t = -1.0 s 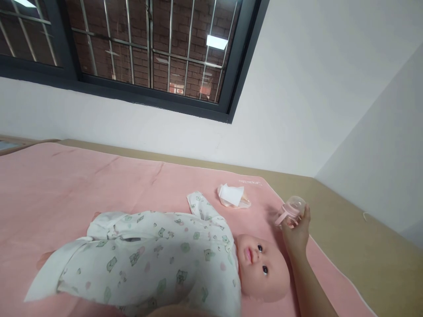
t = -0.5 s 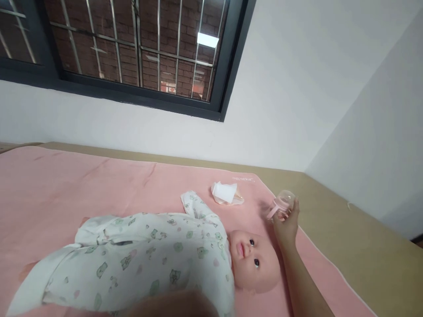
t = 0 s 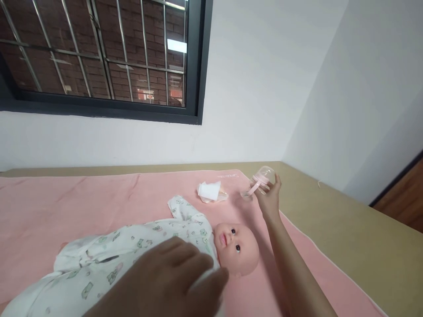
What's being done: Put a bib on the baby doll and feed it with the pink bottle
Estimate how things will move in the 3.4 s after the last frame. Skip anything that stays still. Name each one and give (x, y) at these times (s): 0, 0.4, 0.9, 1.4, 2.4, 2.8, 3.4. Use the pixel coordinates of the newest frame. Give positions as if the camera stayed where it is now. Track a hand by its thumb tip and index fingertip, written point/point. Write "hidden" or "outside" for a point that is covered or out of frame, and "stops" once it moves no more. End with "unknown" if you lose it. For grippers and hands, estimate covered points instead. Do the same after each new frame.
pink baby bottle with handles: (257, 185) (211, 199) (188, 219) (182, 214) (183, 217) (181, 215) (143, 184)
clear plastic bottle cap: (266, 173) (220, 172) (190, 190) (205, 203) (206, 206) (204, 205) (246, 191)
right hand: (250, 184)/(274, 174) (210, 203)/(227, 165) (191, 239)/(195, 178) (194, 221)/(198, 189) (198, 226)/(198, 197) (198, 220)/(200, 193) (245, 196)/(243, 182)

